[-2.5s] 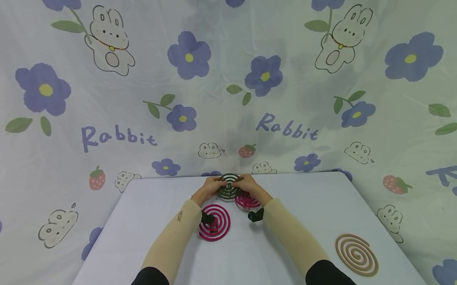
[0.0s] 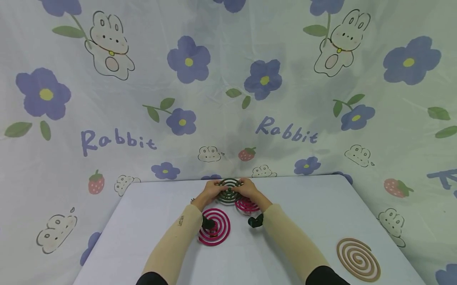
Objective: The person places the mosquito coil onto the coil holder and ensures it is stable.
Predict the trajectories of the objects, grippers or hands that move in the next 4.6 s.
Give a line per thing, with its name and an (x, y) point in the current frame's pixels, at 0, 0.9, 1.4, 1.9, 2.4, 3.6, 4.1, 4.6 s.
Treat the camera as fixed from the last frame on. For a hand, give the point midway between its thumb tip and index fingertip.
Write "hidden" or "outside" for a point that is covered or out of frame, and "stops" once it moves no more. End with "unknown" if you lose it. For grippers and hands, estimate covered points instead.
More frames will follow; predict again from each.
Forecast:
left hand: (222, 187) (222, 187) (221, 187) (220, 186) (213, 186) (201, 204) (197, 215) (209, 226)
right hand: (230, 189) (229, 186) (230, 188) (232, 187) (242, 185) (282, 195) (318, 206) (332, 228)

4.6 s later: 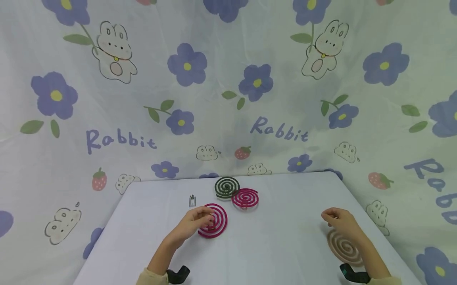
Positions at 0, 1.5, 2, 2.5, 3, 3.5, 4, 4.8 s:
tan mosquito coil: (347, 245) (345, 245) (330, 237) (315, 233) (302, 231) (293, 230) (285, 229) (284, 229)
left hand: (207, 218) (232, 232) (237, 233) (238, 233) (243, 232) (245, 231) (247, 230) (255, 228)
right hand: (321, 218) (329, 234) (315, 229) (299, 225) (286, 223) (277, 222) (270, 222) (269, 220)

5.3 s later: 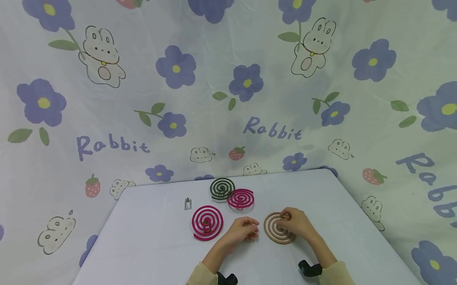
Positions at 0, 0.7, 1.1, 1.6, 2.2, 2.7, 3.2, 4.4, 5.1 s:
tan mosquito coil: (280, 227) (279, 228) (279, 227) (279, 227) (278, 226) (273, 223) (263, 220) (244, 218) (227, 219)
left hand: (254, 228) (258, 226) (259, 226) (261, 229) (260, 226) (256, 223) (247, 219) (228, 215) (213, 219)
right hand: (276, 223) (289, 229) (290, 232) (288, 236) (285, 235) (280, 232) (271, 228) (246, 224) (228, 224)

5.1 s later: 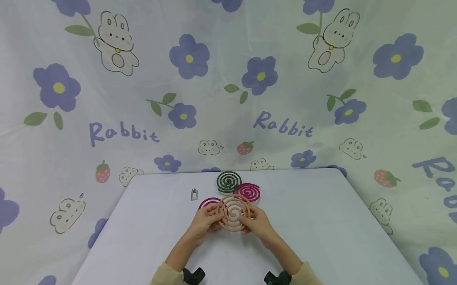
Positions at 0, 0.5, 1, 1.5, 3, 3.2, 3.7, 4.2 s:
tan mosquito coil: (233, 213) (222, 213) (213, 210) (206, 201) (187, 168) (187, 168) (190, 174) (192, 178)
left hand: (219, 212) (210, 211) (200, 210) (192, 202) (177, 165) (178, 167) (180, 173) (182, 177)
right hand: (234, 217) (223, 217) (212, 213) (205, 203) (183, 169) (183, 171) (186, 175) (188, 178)

